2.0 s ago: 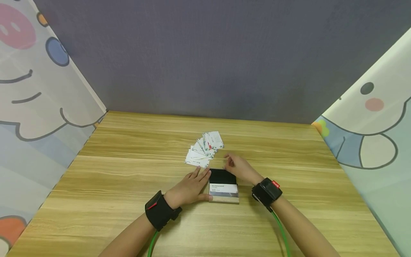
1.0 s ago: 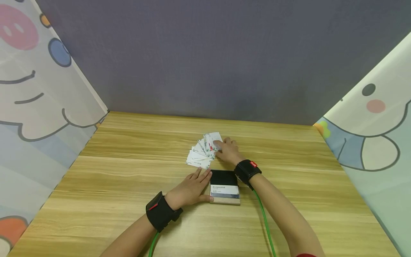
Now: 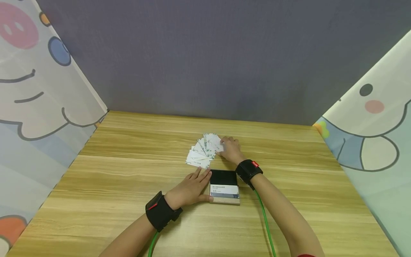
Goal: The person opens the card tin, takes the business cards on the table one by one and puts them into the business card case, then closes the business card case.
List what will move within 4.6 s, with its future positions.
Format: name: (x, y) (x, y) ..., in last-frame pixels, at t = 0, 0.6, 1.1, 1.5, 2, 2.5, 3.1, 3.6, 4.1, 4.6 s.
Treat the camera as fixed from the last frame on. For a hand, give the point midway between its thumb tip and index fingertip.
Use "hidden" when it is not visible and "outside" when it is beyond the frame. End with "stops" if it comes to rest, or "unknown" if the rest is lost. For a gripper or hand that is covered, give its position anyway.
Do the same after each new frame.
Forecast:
white business card with small print: (216, 143) (217, 145) (220, 148) (222, 149) (225, 160) (225, 174) (224, 183) (224, 188) stops
right hand: (219, 149) (220, 148) (225, 144) (229, 145) (231, 156) (230, 170) (228, 179) (227, 185) (226, 188) (226, 172)

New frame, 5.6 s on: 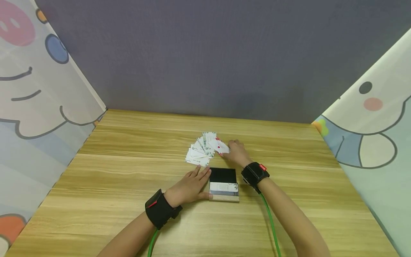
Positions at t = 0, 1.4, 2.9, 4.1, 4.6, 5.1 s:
business card with red flowers: (220, 146) (219, 146) (224, 164) (224, 185) stops
right hand: (224, 153) (224, 151) (235, 162) (232, 182) (232, 185) (231, 188)

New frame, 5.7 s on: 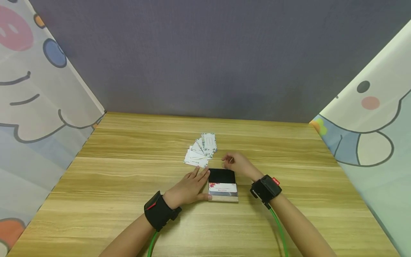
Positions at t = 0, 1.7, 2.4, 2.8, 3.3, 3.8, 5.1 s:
business card with green leafy border: (210, 143) (212, 142) (213, 142) (214, 143) (215, 144) (216, 147) (223, 169)
right hand: (223, 166) (210, 147) (213, 148) (217, 147) (218, 149) (222, 145) (230, 165)

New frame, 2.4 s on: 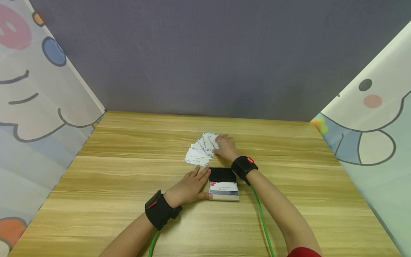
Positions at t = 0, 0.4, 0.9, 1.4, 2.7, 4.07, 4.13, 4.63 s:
business card with green leafy border: (214, 141) (215, 142) (216, 143) (217, 146) (224, 168) (223, 184) (223, 185) (223, 187)
right hand: (214, 147) (218, 146) (219, 148) (223, 144) (231, 164) (228, 180) (228, 180) (228, 185)

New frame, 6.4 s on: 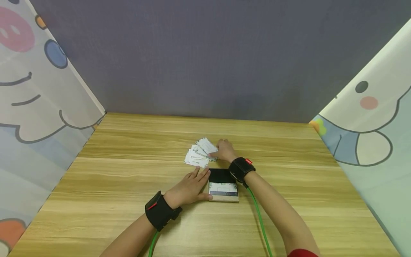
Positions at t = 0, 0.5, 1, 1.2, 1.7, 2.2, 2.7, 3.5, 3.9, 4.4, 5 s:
business card with green leafy border: (207, 147) (208, 146) (208, 145) (208, 145) (213, 149) (221, 162) (224, 176) (224, 185) stops
right hand: (212, 153) (212, 153) (214, 148) (216, 145) (222, 147) (231, 160) (234, 173) (233, 183) (232, 186) (230, 188) (226, 165)

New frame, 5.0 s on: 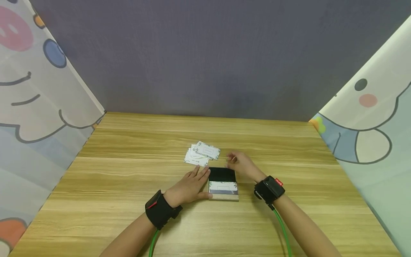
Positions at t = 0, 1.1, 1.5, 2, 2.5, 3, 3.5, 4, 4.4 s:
business card with green leafy border: (207, 150) (208, 151) (208, 149) (209, 150) (211, 151) (218, 158) (222, 169) (223, 176) (223, 184)
right hand: (226, 164) (214, 155) (214, 154) (216, 149) (220, 148) (227, 155) (231, 166) (233, 173) (232, 179)

